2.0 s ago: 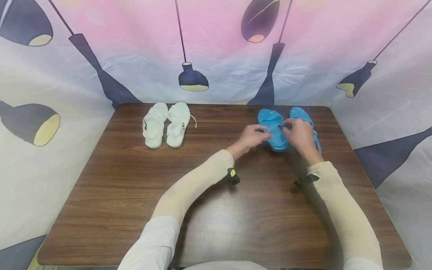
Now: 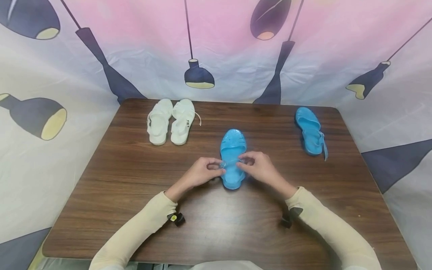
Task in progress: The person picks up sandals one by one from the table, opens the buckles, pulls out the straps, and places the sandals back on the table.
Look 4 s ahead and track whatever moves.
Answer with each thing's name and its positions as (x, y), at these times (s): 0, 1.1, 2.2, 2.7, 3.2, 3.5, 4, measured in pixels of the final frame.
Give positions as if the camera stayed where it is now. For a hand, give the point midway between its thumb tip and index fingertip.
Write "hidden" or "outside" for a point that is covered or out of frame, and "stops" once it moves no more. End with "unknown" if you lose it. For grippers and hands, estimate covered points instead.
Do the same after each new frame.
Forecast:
left hand: (220, 168) (213, 172) (215, 169) (215, 170) (212, 170) (214, 168) (212, 172)
right hand: (232, 162) (216, 167) stops

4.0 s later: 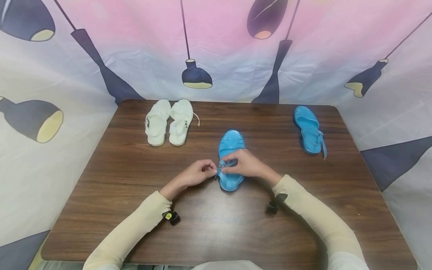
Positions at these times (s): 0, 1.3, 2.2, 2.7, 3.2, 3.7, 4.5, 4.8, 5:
left hand: (211, 173) (214, 171) (214, 169) (214, 173) (214, 169) (213, 169) (216, 168) (218, 162) (219, 159)

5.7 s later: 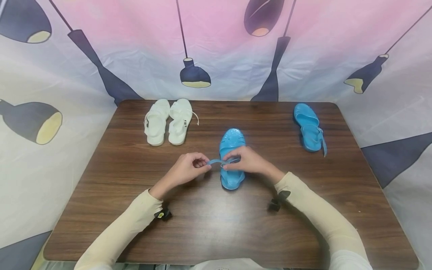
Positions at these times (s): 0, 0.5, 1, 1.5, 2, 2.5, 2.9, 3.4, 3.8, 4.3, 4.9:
left hand: (204, 166) (213, 164) (223, 166) (222, 167) (221, 166) stops

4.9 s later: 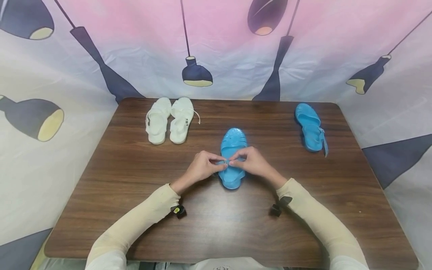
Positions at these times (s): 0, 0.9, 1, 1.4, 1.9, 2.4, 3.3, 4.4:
right hand: (224, 163) (222, 163) (223, 164) (225, 164) (221, 164) (224, 164) (240, 153) (221, 146)

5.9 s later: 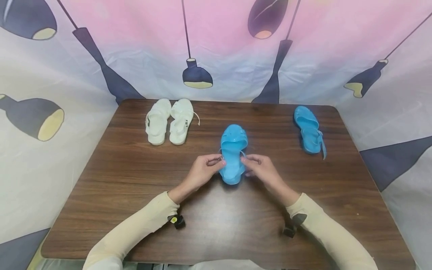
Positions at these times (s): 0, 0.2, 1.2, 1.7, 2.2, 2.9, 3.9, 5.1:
blue jelly sandal: (233, 154) (237, 149) (275, 124) (282, 126) (286, 129) (285, 129) stops
blue jelly sandal: (308, 130) (308, 130) (308, 130) (308, 129) (309, 130) (309, 129) (316, 127) (264, 127)
left hand: (220, 160) (224, 156) (261, 129) (269, 128) (275, 130) (273, 129) (263, 123) (256, 129)
right hand: (236, 159) (241, 154) (281, 128) (299, 123) (314, 124) (314, 131) (325, 125) (271, 129)

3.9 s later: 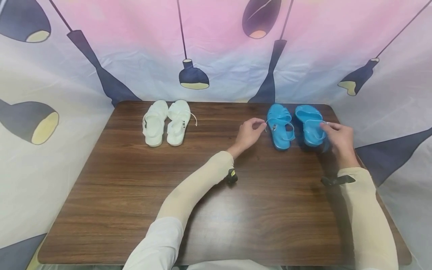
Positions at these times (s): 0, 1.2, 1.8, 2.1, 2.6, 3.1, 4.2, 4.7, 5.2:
blue jelly sandal: (311, 125) (260, 126) (238, 145) (232, 153) (226, 162) stops
left hand: (260, 122) (253, 128) (229, 151) (222, 159) (216, 168) (212, 166) (229, 173) stops
right hand: (320, 123) (268, 128) (243, 151) (237, 158) (231, 168) (231, 169) (231, 176) stops

